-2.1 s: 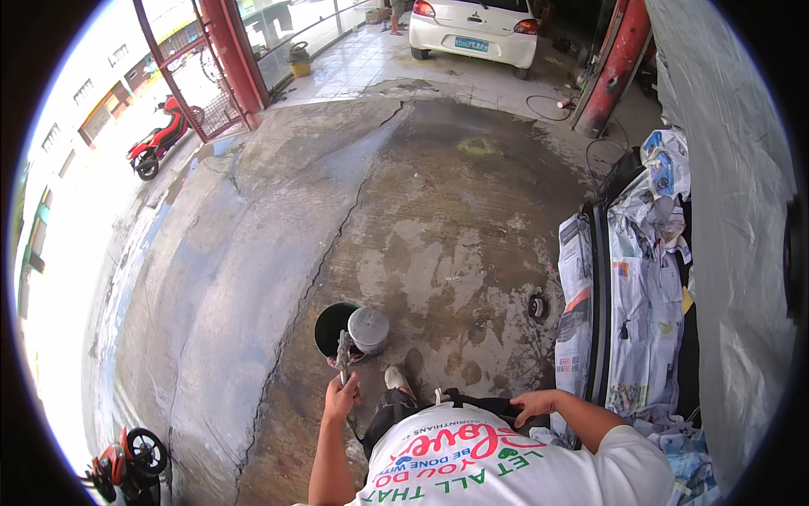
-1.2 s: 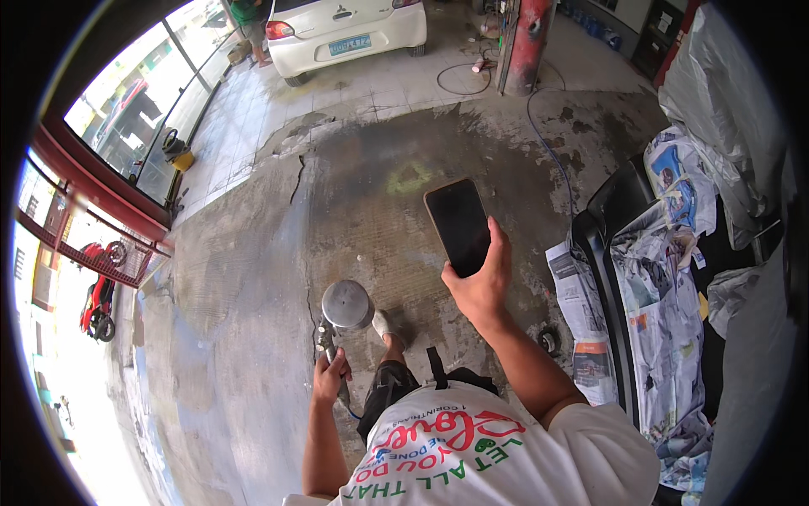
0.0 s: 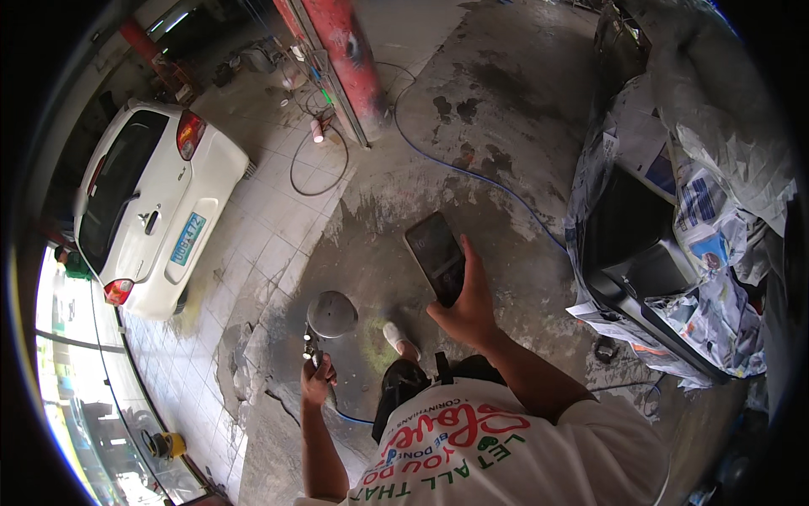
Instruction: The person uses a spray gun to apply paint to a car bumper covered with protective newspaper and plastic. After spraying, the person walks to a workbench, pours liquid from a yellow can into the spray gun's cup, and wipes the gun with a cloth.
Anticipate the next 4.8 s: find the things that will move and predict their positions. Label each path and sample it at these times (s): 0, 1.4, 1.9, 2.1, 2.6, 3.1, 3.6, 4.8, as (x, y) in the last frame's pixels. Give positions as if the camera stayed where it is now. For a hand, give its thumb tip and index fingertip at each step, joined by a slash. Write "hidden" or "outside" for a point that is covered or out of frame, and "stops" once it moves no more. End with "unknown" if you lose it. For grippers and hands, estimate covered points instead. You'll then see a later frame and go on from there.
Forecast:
metal spray gun with cup: (319, 336) (407, 37) (426, 11) (430, 1) outside outside outside outside
blue air hose: (354, 419) (377, 54) (405, 26) (416, 1) outside outside outside hidden
round spray cup lid: (331, 312) (421, 35) (435, 8) outside outside outside outside outside
left hand: (325, 353)/(326, 370) (401, 41)/(396, 45) (422, 15)/(419, 18) (426, 5)/(425, 8) outside outside outside outside
right hand: (437, 295)/(464, 241) (439, 106)/(438, 114) (434, 18)/(437, 23) outside/(424, 6) outside outside outside outside

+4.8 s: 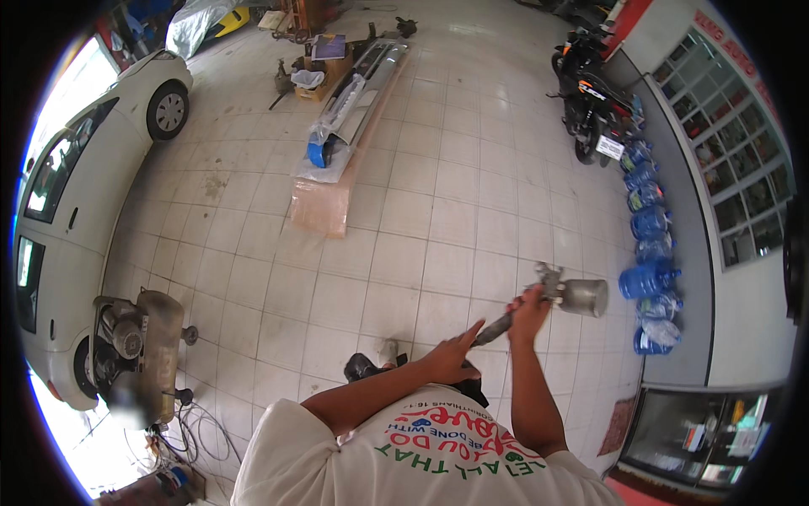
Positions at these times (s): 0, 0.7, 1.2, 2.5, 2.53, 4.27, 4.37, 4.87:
metal spray gun with cup: (554, 288) (525, 55) (525, 31) outside outside outside outside outside
blue air hose: hidden (447, 220) (484, 104) (492, 47) (493, 45) outside outside outside
round spray cup lid: (599, 297) (549, 44) (534, 19) outside outside outside outside outside
left hand: (479, 370)/(480, 323) (457, 239)/(444, 234) (464, 105)/(462, 108) (478, 40)/(474, 41) (479, 38)/(475, 40) outside outside outside
right hand: (539, 284)/(531, 292) (517, 54)/(516, 61) (523, 33)/(527, 41) (518, 1)/(519, 2) outside/(517, 0) outside outside outside

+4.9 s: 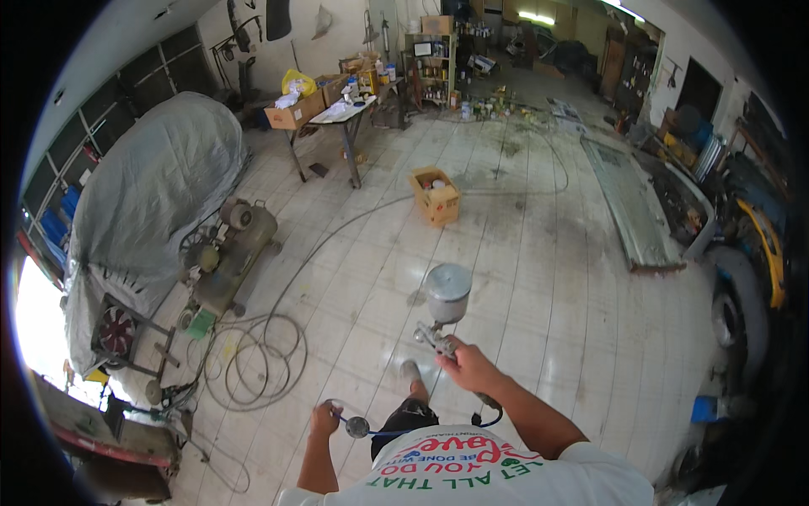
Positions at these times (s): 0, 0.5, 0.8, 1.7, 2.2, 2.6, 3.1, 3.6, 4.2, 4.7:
metal spray gun with cup: (440, 329) (409, 178) (392, 123) (365, 85) (358, 77) (360, 85) stops
blue air hose: (383, 433) (377, 287) (374, 232) (360, 95) (375, 89) (385, 84) (386, 89) (385, 93) (381, 104) (377, 102)
round spray cup lid: (447, 281) (413, 149) (392, 102) (363, 76) (352, 67) (341, 93) (347, 117) (348, 112) (349, 113) (348, 105)
left hand: (342, 409)/(335, 409) (349, 295)/(350, 295) (357, 240)/(353, 243) (363, 76)/(358, 71) (358, 70)/(350, 69) (333, 96)/(341, 97) (338, 118)/(344, 124) (344, 112)/(347, 119) (349, 113)/(349, 121) (354, 91)/(357, 96)
right hand: (438, 358)/(442, 350) (406, 191)/(407, 190) (394, 130)/(395, 130) (368, 88)/(370, 89) (364, 85)/(364, 85) (365, 87)/(366, 87) stops

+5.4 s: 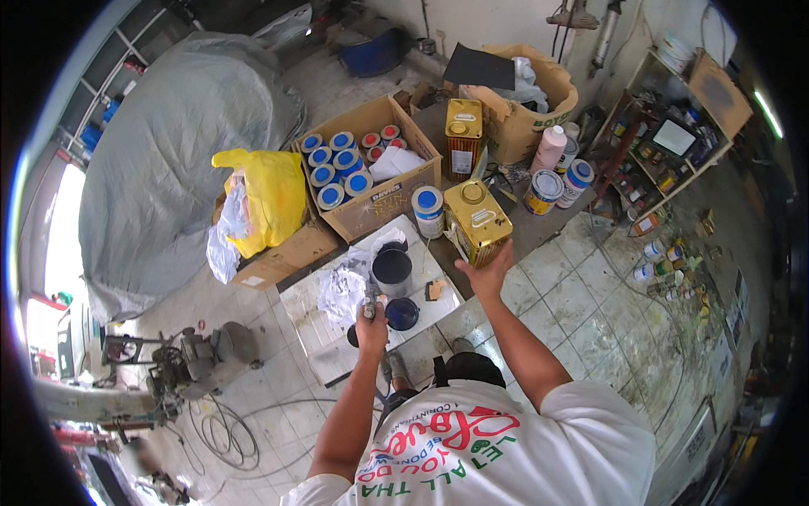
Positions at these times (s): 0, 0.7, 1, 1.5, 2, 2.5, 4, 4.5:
metal spray gun with cup: (379, 290) (382, 298) (384, 299) (398, 309) (382, 321) (383, 321) (322, 364) (319, 369)
blue air hose: (380, 396) (363, 396) (355, 396) (344, 396) hidden hidden (351, 431) (309, 427)
round spray cup lid: (354, 335) (354, 335) (354, 335) (354, 335) (354, 335) (354, 335) (357, 338) (327, 331)
yellow rectangular can: (477, 223) (484, 222) (468, 261) (453, 281) (422, 295) (426, 284) (490, 229) (490, 229)
left hand: (378, 304)/(379, 308) (376, 310)/(373, 318) (378, 311)/(371, 316) (394, 320)/(388, 320) (385, 333)/(380, 336) (385, 332)/(381, 337) (324, 373)/(330, 377) (319, 381)/(324, 384)
right hand: (461, 260)/(509, 240) (504, 247)/(521, 192) (499, 281)/(458, 205) (455, 304)/(395, 249) (418, 330)/(370, 279) (434, 324)/(374, 280) (382, 342)/(369, 322) (334, 341)/(332, 318)

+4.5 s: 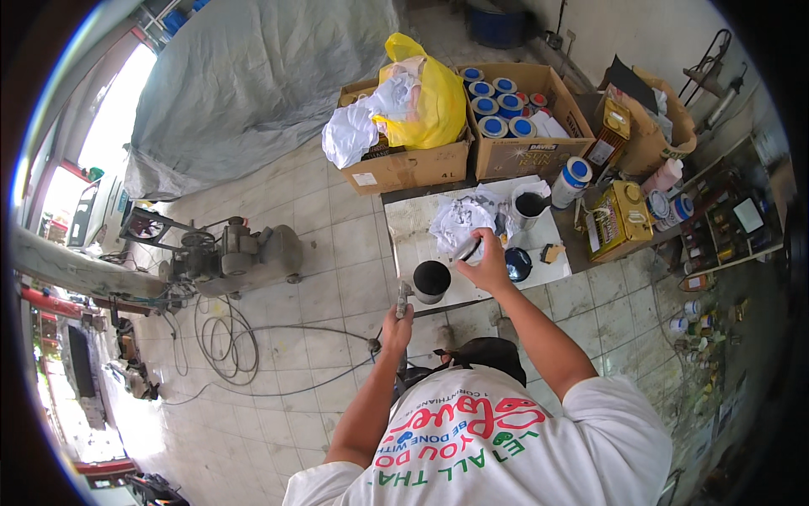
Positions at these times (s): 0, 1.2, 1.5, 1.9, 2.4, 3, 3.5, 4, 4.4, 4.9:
metal spray gun with cup: (413, 293) (431, 254) (423, 264) (402, 282) (372, 271) (438, 262) (424, 268) (412, 273) (403, 265) (396, 270)
blue air hose: (375, 354) hidden hidden (412, 361) (381, 359) (372, 322) (367, 316) (363, 311) (363, 308) (357, 312)
round spray cup lid: (470, 249) (442, 233) (433, 241) (408, 260) (379, 250) (457, 240) (442, 252) (466, 222) (447, 245) (447, 245)
paint-stained cloth: (473, 214) (473, 214) (473, 214) (473, 214) (473, 214) (473, 214) (473, 214) (473, 214) (489, 223) (482, 217)
white cloth: (451, 228) (451, 228) (451, 228) (456, 228) (431, 241) stops
left hand: (410, 305)/(410, 312) (426, 267)/(428, 276) (415, 281)/(417, 286) (400, 293)/(402, 303) (374, 282)/(376, 294) (433, 275)/(433, 284) (421, 284)/(419, 290) (405, 282)/(404, 288) (401, 275)/(403, 281) (394, 280)/(394, 283)
right hand: (459, 265)/(469, 240) (510, 238)/(515, 221) (479, 268)/(482, 253) (469, 249)/(472, 229) (454, 248)/(460, 237) (446, 265)/(450, 237) (445, 273)/(435, 245) (466, 223)/(461, 216) (493, 237)/(510, 239) (495, 227)/(494, 230)

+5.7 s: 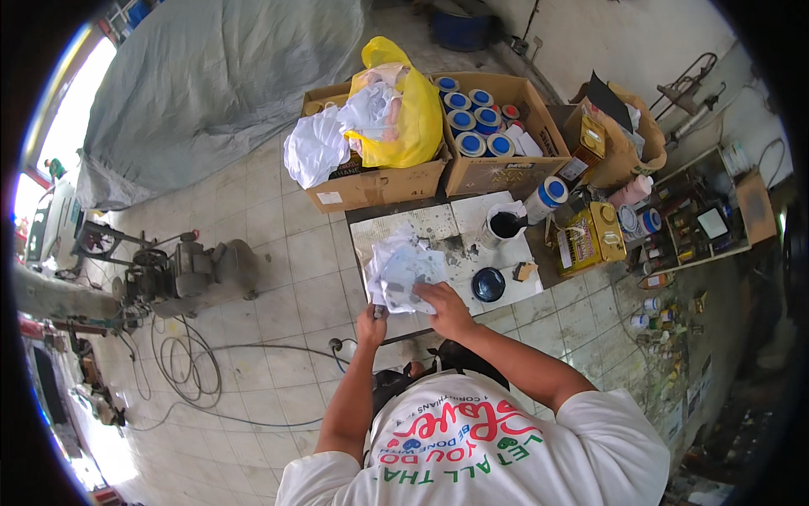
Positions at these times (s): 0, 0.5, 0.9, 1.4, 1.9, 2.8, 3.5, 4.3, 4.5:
blue air hose: (341, 357) (338, 344) stops
paint-stained cloth: (411, 278) (415, 316) (418, 316) (415, 309) (413, 307) (418, 312) (423, 313) stops
right hand: (425, 318)/(413, 293) (429, 351)/(420, 311) (425, 343)/(421, 321) (435, 342)/(422, 320) (417, 347)/(417, 326) (431, 333)/(428, 324) (418, 356)/(415, 337) (403, 332)/(405, 327) (428, 301)/(414, 307)

